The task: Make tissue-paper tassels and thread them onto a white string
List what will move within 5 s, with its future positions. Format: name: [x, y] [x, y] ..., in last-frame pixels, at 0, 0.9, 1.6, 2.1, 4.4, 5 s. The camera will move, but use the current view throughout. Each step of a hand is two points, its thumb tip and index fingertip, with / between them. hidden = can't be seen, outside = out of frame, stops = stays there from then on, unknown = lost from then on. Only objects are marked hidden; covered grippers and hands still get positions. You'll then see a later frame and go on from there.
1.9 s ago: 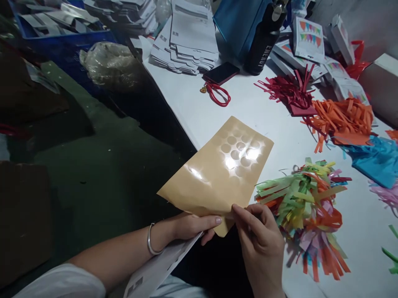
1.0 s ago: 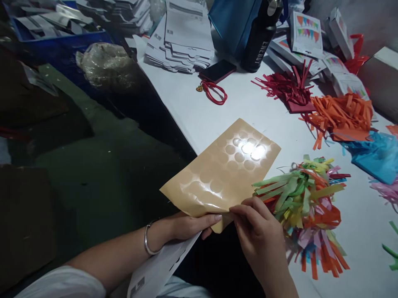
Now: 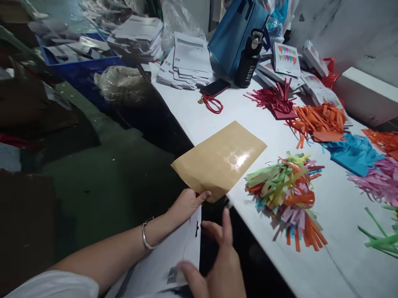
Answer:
tan sheet of clear round stickers: [220, 160] [228, 161] stops
white tassel bunting package: [165, 261] outside outside outside outside outside
multicolored tassel bundle: [287, 195] [287, 195] [287, 195] [287, 195] outside outside
left hand: [214, 191]/[202, 207] outside outside outside outside outside

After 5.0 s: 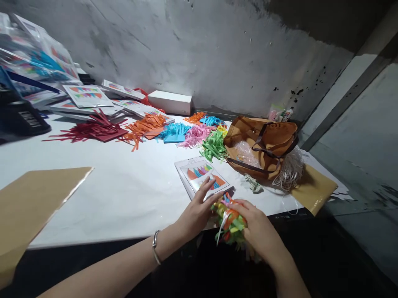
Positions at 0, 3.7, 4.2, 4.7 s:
white tassel bunting package: [202, 178] outside outside [200, 252]
left hand: [211, 204]/[224, 193] outside outside outside

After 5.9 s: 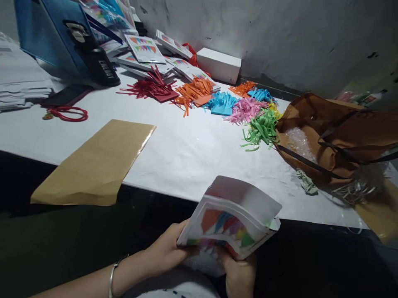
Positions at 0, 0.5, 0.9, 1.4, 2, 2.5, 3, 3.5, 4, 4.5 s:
white tassel bunting package: [225, 226] [216, 231] [213, 237] [212, 232] [159, 227] [147, 240] [140, 246] [135, 243] [134, 247] [150, 240]
left hand: [202, 255]/[207, 235] [202, 233]/[205, 221] [186, 221]/[186, 198] [193, 208]/[200, 200] [129, 212]/[138, 200] [138, 219]/[149, 214] [134, 233]/[143, 229] [143, 216]/[155, 210] [149, 233]/[163, 204] [161, 238]/[164, 183]
right hand: [214, 247]/[223, 238] [217, 243]/[234, 227] [238, 236]/[248, 219] [244, 242]/[246, 231] [196, 227]/[197, 208] [188, 219]/[188, 208] [187, 222]/[175, 228] [182, 224]/[167, 213] [171, 221]/[149, 215] [187, 221]/[156, 216]

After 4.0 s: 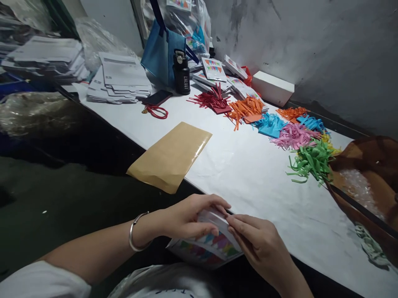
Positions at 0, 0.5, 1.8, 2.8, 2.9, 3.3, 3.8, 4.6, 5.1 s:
white tassel bunting package: [206, 243] [217, 241] [222, 236] [137, 232] [101, 222] [113, 243] [130, 233] [136, 231] [135, 229]
left hand: [219, 235]/[229, 211] [224, 243]/[234, 193] [239, 236]/[248, 241] [134, 192]/[154, 197] [113, 174]/[129, 180] [144, 186]/[162, 198] [166, 180]/[171, 194] [169, 184]/[181, 179] [167, 180]/[181, 177]
right hand: [234, 230]/[220, 218] [244, 236]/[227, 221] [251, 240]/[237, 225] unknown

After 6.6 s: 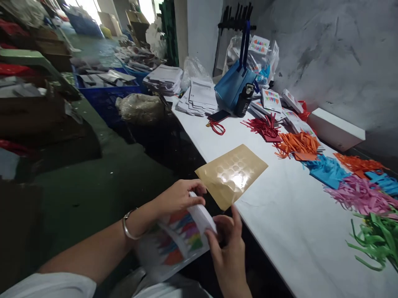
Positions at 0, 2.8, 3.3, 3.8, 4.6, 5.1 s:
tan sheet of clear round stickers: [232, 175] [232, 175] [212, 165] [231, 143] stops
white tassel bunting package: [177, 238] [302, 82] [273, 99] stops
green tissue tassels: [376, 238] [376, 238] [376, 238] [376, 238] [376, 238] [372, 222]
left hand: [208, 201]/[205, 196] [376, 86]/[350, 126] [242, 185]/[246, 172] unknown

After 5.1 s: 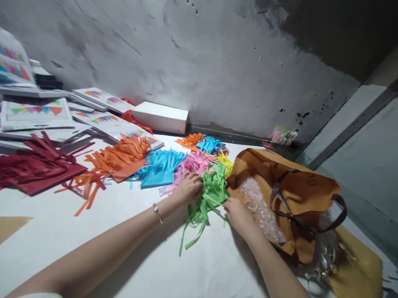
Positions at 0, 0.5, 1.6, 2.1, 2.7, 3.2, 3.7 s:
green tissue tassels: [210, 192] [210, 189] [210, 193] [211, 190] [215, 187] stops
left hand: [205, 192]/[204, 192] [207, 205]/[206, 204] [200, 200]/[202, 201] [201, 198]/[202, 199] [206, 204]/[205, 205] [211, 202]/[209, 205] [209, 202]/[210, 203]
right hand: [225, 207]/[221, 212] [216, 206]/[214, 209] [218, 207]/[212, 208] [212, 208]/[209, 210] [217, 201]/[218, 206] [218, 203]/[220, 206] [218, 202]/[225, 189]

